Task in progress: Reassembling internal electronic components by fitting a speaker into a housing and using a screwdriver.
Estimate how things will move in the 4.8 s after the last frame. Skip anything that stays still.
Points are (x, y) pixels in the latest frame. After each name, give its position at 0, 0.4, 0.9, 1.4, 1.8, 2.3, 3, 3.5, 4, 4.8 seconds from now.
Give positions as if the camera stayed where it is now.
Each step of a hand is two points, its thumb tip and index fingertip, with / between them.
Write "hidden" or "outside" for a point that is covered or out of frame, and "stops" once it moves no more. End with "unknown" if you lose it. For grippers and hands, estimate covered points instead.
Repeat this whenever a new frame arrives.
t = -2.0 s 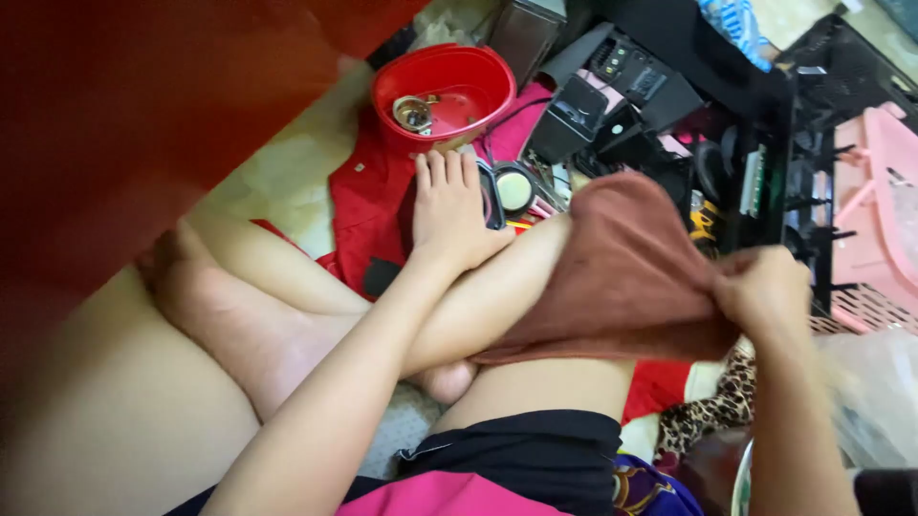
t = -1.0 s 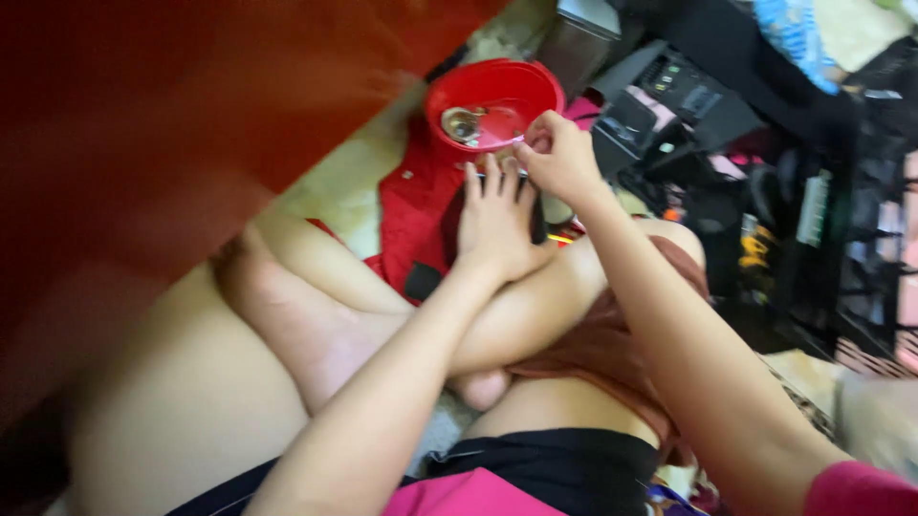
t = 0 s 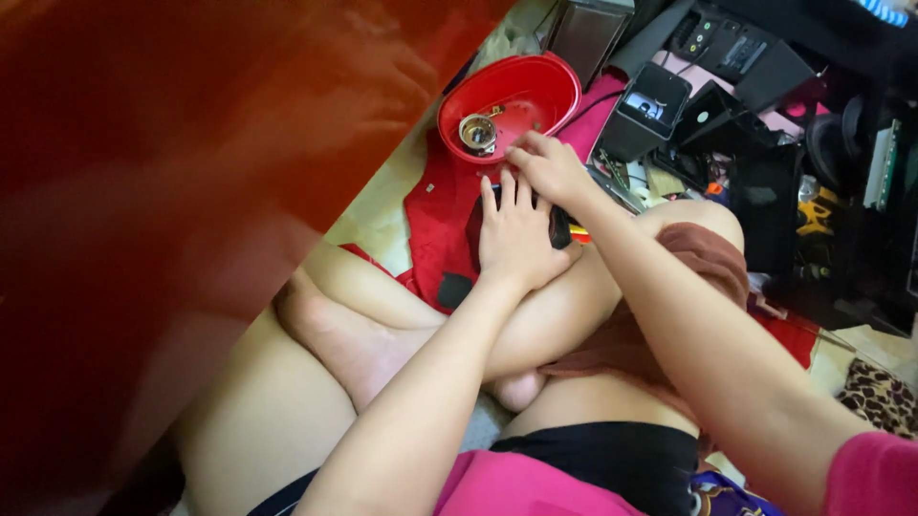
red oval plastic container: (509, 107) (516, 107) (644, 104) (537, 247) (558, 234) (574, 234) (574, 241) (565, 250) (557, 244) (557, 244)
small metal speaker with screws on its magnet: (478, 135) (478, 135) (478, 135) (478, 135) (478, 135) (546, 277) (536, 241) (555, 249) (538, 244) (537, 239)
left hand: (573, 246)/(548, 187) (575, 254)/(552, 186) (582, 265)/(483, 167) (534, 335)/(463, 229) (460, 289)/(460, 204) (528, 304)/(560, 251) (550, 267)/(541, 220) (568, 272)/(539, 224) (511, 234)/(531, 224) (508, 233)/(528, 226)
right hand: (507, 152)/(507, 151) (523, 157)/(535, 147) (617, 179)/(637, 173) (515, 327)/(531, 315) (550, 304)/(559, 289) (574, 304)/(581, 286) (604, 284)/(615, 258) (624, 260)/(633, 249) (610, 260)/(613, 245) (604, 253)/(607, 238)

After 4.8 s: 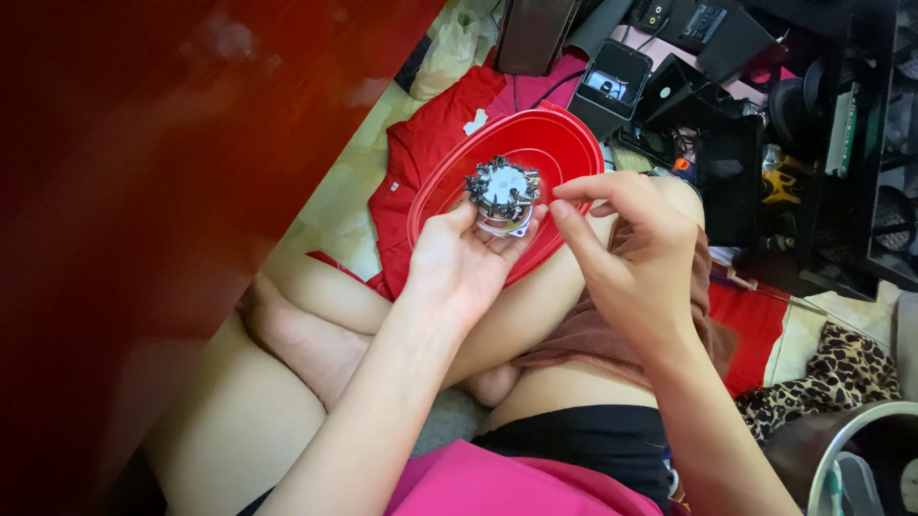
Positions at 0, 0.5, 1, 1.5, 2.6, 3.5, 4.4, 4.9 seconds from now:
left hand: (466, 191)/(486, 183) (469, 187)/(488, 181) (473, 180)/(494, 176) (476, 178)/(494, 175) (472, 185)/(489, 170) (459, 178)/(492, 170) (472, 165)/(498, 154) (474, 171)/(497, 159)
right hand: (554, 204)/(556, 188) (534, 213)/(535, 203) (529, 213)/(532, 206) (533, 213)/(538, 204) (513, 212)/(534, 214) (602, 180)/(576, 184) (528, 206)/(538, 190) (534, 204)/(537, 197)

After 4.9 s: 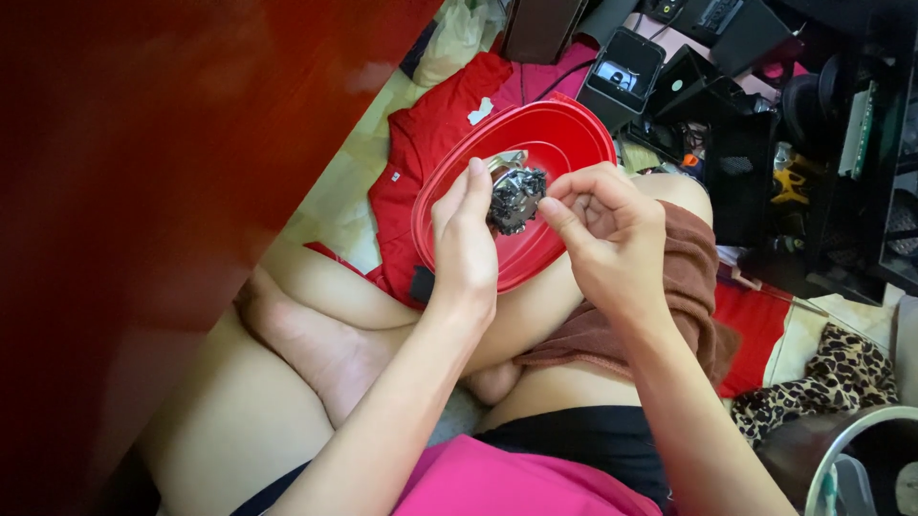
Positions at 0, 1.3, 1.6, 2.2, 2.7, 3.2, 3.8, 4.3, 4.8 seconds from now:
red oval plastic container: (515, 195) (515, 195) (515, 195) (524, 190) (518, 196) (524, 192) (534, 191) (544, 130) (476, 39)
small metal speaker with screws on its magnet: (514, 193) (480, 167) (528, 190) (494, 218) (465, 243) (477, 212) (499, 193) (427, 137) (427, 137)
left hand: (480, 162)/(504, 150) (441, 130)/(474, 127) (533, 156)/(519, 172) (498, 189)/(512, 172) (427, 202)/(417, 176) (428, 211)/(428, 182) (447, 219)/(443, 191) (445, 155)/(446, 144) (407, 78)/(414, 86)
right hand: (541, 197)/(544, 190) (606, 174)/(595, 179) (575, 201)/(588, 240) (572, 222)/(588, 247) (528, 224)/(534, 211) (494, 223)/(494, 219) (509, 212)/(507, 214) (694, 147)/(699, 158) (634, 216)/(632, 196)

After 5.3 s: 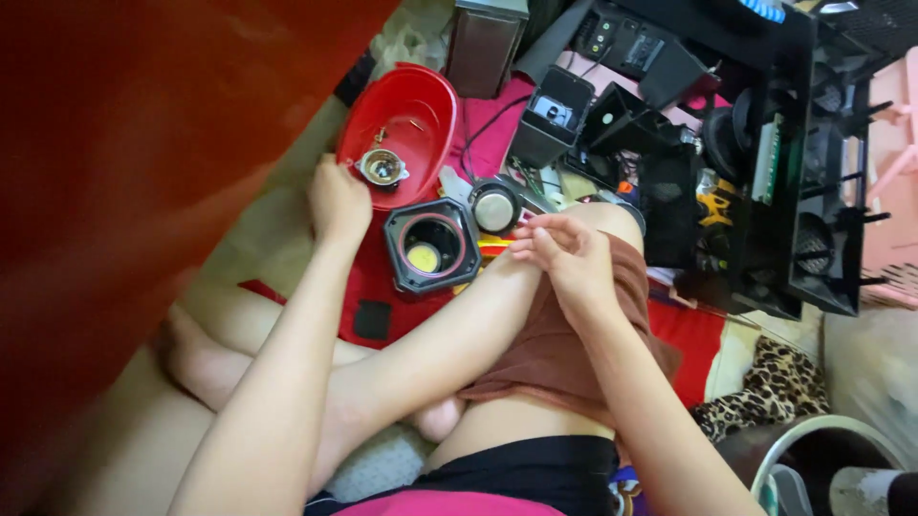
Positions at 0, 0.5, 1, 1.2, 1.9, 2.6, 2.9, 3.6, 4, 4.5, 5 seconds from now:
left hand: (340, 170)/(347, 169) (405, 202)/(401, 176) (489, 259)/(483, 228) (481, 260)/(474, 245) (465, 266)/(471, 269) (403, 252)/(396, 270) (372, 255)/(365, 278) (421, 280)/(412, 281) (415, 282)/(410, 278) (419, 260)/(375, 250) (419, 262)/(376, 256)
right hand: (538, 229)/(530, 222) (497, 239)/(488, 216) (483, 229)/(468, 226) (483, 234)/(465, 227) (475, 257)/(450, 243) (490, 257)/(467, 247) (476, 237)/(463, 223) (490, 238)/(491, 235) (487, 240)/(487, 231) (472, 243)/(474, 238) (465, 253)/(462, 243)

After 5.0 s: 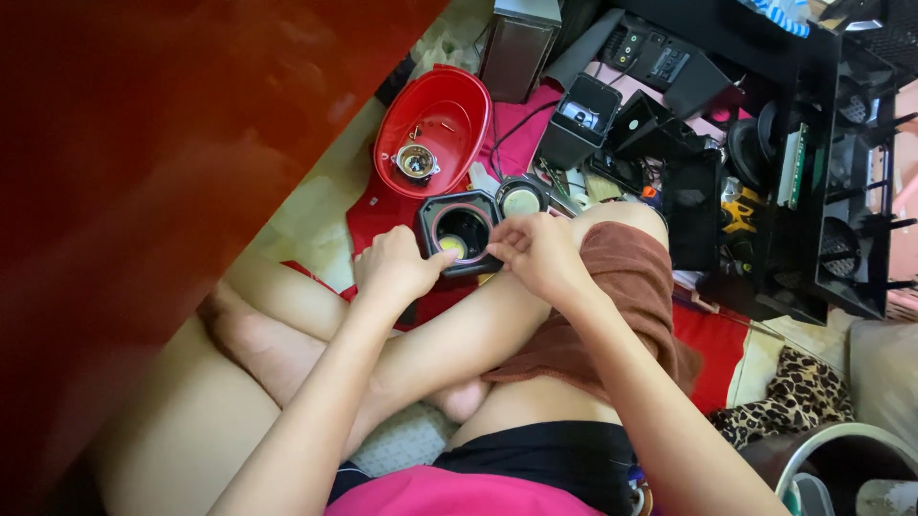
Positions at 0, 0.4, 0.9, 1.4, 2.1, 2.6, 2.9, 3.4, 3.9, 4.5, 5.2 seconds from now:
left hand: (450, 260)/(410, 253) (456, 261)/(422, 202) (504, 277)/(464, 185) (505, 272)/(466, 183) (499, 270)/(467, 185) (500, 273)/(467, 186) (497, 269)/(468, 186) (502, 274)/(419, 195) (490, 260)/(423, 199) (489, 265)/(422, 205) (502, 268)/(425, 196)
right hand: (494, 256)/(492, 246) (494, 264)/(495, 258) (491, 260)/(498, 256) (491, 211)/(490, 205) (473, 203)/(480, 203) (478, 199)/(486, 195) (474, 202)/(480, 198) (450, 171)/(462, 174) (417, 197)/(435, 205) (416, 200)/(436, 208) (490, 242)/(514, 248)

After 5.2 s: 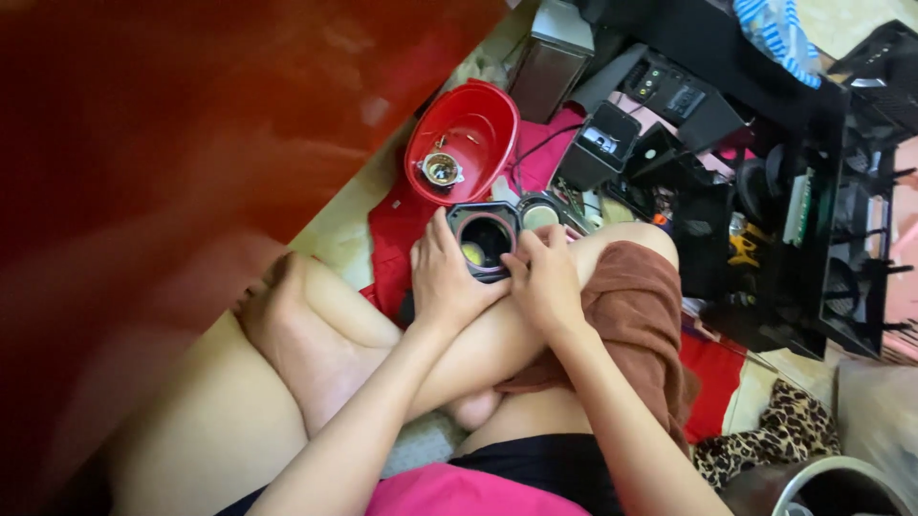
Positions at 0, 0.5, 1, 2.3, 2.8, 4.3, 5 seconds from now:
red and yellow screwdriver: hidden hidden (514, 257) (536, 262) hidden (643, 212) (588, 210)
left hand: (513, 283)/(442, 209) (520, 281)/(439, 209) (518, 283)/(440, 210) (417, 301)/(415, 290) (383, 298)/(392, 290) (400, 304)/(397, 295) (402, 303)/(396, 299)
right hand: (502, 257)/(525, 264) (500, 266)/(516, 265) (502, 270)/(515, 256) (535, 274)/(545, 261) (524, 264)/(532, 252) (679, 207)/(702, 162) (610, 206)/(630, 160)

